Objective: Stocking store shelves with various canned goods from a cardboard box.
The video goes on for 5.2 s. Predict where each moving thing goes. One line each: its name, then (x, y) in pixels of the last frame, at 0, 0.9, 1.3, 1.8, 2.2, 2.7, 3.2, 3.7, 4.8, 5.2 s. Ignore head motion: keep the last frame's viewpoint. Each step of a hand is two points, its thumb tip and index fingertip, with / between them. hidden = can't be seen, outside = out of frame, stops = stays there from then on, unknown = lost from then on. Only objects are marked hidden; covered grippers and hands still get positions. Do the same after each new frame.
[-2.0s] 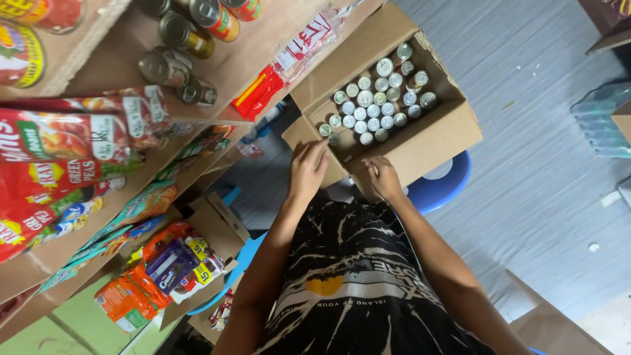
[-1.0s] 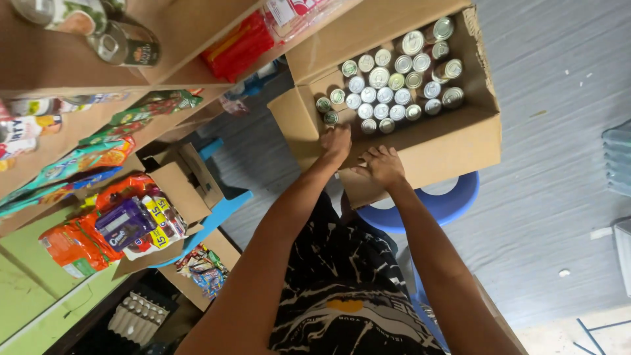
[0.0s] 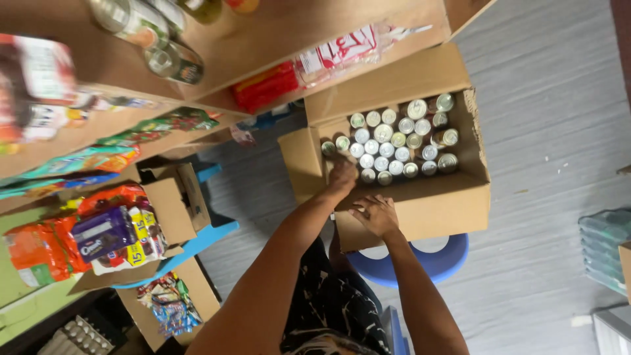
small yellow can: (342, 161) (342, 170) outside outside outside outside (392, 5) stops
small yellow can: (342, 143) (342, 143) (342, 143) (342, 143) (342, 143) (342, 143) (342, 143) hidden (394, 74) (371, 69)
left hand: (350, 177)/(344, 165) (351, 176)/(351, 135) (381, 59)/(393, 17) (378, 61)/(391, 16) (374, 57)/(385, 5) (371, 55)/(386, 1) (371, 56)/(384, 7) (366, 67)/(373, 20) (360, 89)/(368, 27) (362, 93)/(364, 41)
right hand: (349, 212)/(355, 203) (344, 171)/(369, 139) (403, 16)/outside (403, 5)/outside outside outside (362, 135)/(364, 125) (340, 165)/(337, 148) (402, 91)/(416, 61) (386, 75)/(392, 49)

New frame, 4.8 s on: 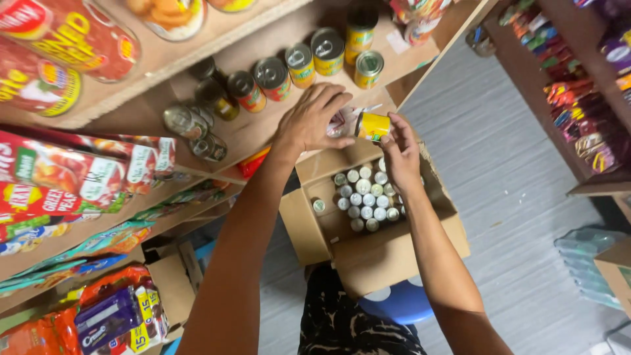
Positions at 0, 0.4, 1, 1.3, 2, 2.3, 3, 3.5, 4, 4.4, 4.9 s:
small yellow can: (374, 126) (356, 126) (348, 118) (355, 119) (382, 69) (374, 67) (368, 68) (375, 89) stops
small yellow can: (318, 206) (318, 206) (318, 206) (318, 206) (318, 206) (318, 206) (318, 206) (318, 206) (318, 206) (335, 197) (359, 184)
left hand: (350, 141)/(349, 95) (353, 144)/(348, 105) (347, 135)/(342, 102) (347, 143)/(343, 106) (348, 147)/(338, 109) (348, 147)/(338, 109) (346, 144)/(336, 107) (344, 139)/(336, 106) (351, 148)/(339, 111) (353, 143)/(341, 107) (344, 147)/(341, 116)
right hand: (383, 138)/(389, 115) (369, 128)/(369, 109) (353, 125)/(358, 114) (357, 123)/(361, 111) (373, 87)/(399, 54) (367, 83)/(388, 50) (365, 83)/(384, 46) (371, 139)/(371, 142) (323, 224)/(320, 213) (316, 215)/(324, 211) (364, 191)/(369, 177)

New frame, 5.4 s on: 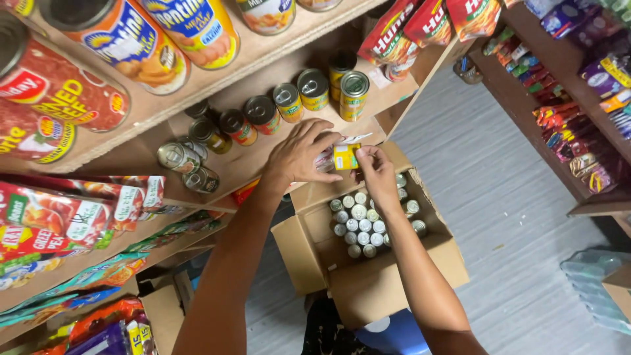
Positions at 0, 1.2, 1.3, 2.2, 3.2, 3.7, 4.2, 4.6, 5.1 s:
small yellow can: (346, 157) (333, 147) (334, 147) (395, 107) (354, 84) (356, 84) (353, 102) stops
left hand: (337, 178)/(338, 135) (332, 164)/(328, 135) (330, 163)/(327, 136) (336, 173)/(327, 140) (335, 174)/(327, 141) (336, 172)/(327, 140) stops
right hand: (362, 150)/(357, 151) (337, 156)/(346, 138) (335, 157)/(342, 137) (391, 118)/(413, 94) (351, 97)/(368, 74) (355, 98)/(366, 74) (341, 109)/(371, 72) (345, 109)/(362, 72) (350, 119)/(374, 78)

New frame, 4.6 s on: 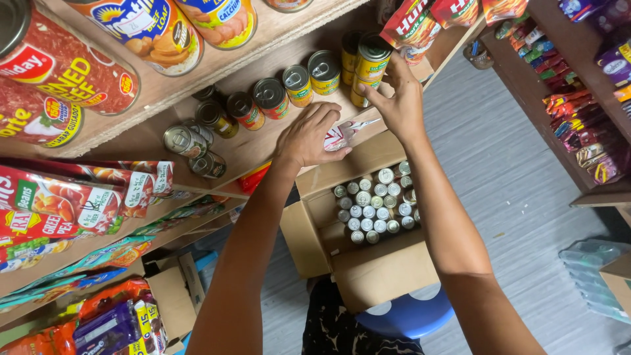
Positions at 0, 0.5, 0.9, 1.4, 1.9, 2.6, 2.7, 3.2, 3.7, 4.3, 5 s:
small yellow can: (340, 191) (340, 191) (340, 191) (340, 191) (342, 190) (344, 187) (356, 184) (355, 156) (340, 141) (328, 139) (329, 60)
left hand: (345, 151)/(338, 118) (345, 149)/(338, 115) (345, 146)/(337, 117) (340, 147)/(334, 115) (344, 151)/(334, 123) (345, 145)/(336, 115) (346, 146)/(338, 116) (344, 173)/(351, 125) (345, 157)/(337, 121) (335, 154)/(319, 120) (336, 71)/(329, 43)
right hand: (360, 86)/(380, 46) (364, 97)/(393, 53) (372, 178)/(373, 172) (335, 210)/(341, 198) (329, 202)/(334, 193) (348, 193)/(358, 180) (364, 190)/(371, 178) (370, 163)/(373, 144) (381, 139)/(387, 122) (383, 145)/(385, 104) (389, 148)/(382, 108)

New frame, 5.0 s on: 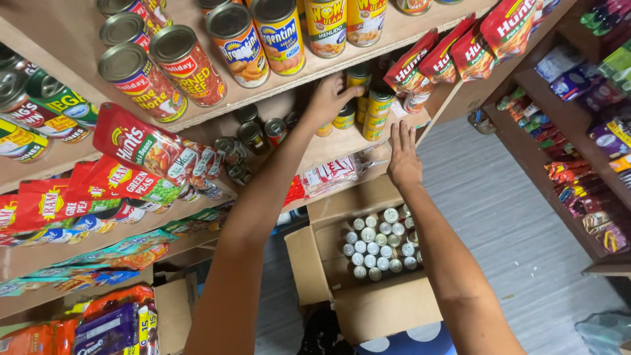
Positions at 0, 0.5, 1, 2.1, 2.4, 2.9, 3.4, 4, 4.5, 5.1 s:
small yellow can: (357, 78) (365, 76) (367, 76) hidden hidden hidden hidden (370, 81) stops
tall yellow Wow Ulam can: hidden hidden hidden hidden hidden hidden hidden (369, 187) (331, 184) (331, 201)
left hand: (361, 88)/(356, 68) (362, 94)/(362, 66) (363, 94)/(368, 65) (335, 161)/(346, 149) (343, 163)/(350, 153) (353, 162)/(358, 151) (355, 167)/(360, 156) (345, 182)/(351, 156) (342, 211)/(326, 166) (344, 235)/(318, 167)
right hand: (400, 156)/(395, 122) (399, 158)/(394, 123) (398, 160)/(394, 123) (388, 157)/(397, 122) (375, 220)/(380, 225) (406, 233)/(424, 235) (415, 231)/(430, 239) (379, 189)/(386, 178) (361, 174)/(356, 156) (350, 209)/(349, 187)

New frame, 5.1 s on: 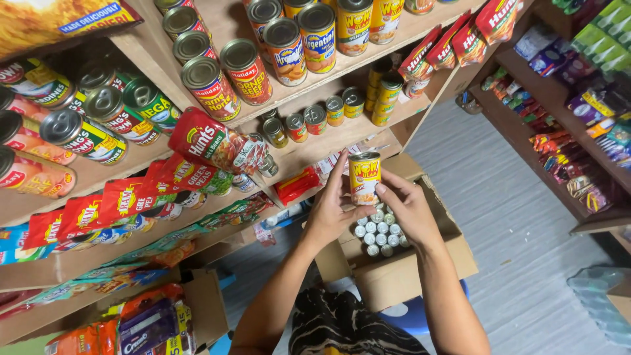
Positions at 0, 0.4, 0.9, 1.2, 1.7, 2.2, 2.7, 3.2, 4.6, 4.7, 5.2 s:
tall yellow Wow Ulam can: (365, 178) (375, 172) outside outside outside outside hidden hidden hidden hidden hidden
open cardboard box of cans: (390, 233) (390, 233) (390, 233) (390, 233) (390, 233) (390, 233) (390, 233) (390, 233) (375, 190) stops
left hand: (375, 213)/(342, 151) (379, 205)/(359, 148) (370, 135)/(364, 100) (371, 129)/(365, 98) (371, 128)/(367, 99) (367, 131)/(362, 99) (373, 192)/(370, 170) (361, 241)/(358, 224) (362, 248)/(363, 234) (369, 247)/(363, 233) (380, 231)/(375, 229)
right hand: (376, 189)/(372, 169) (371, 186)/(388, 140) (419, 13)/outside outside outside unknown

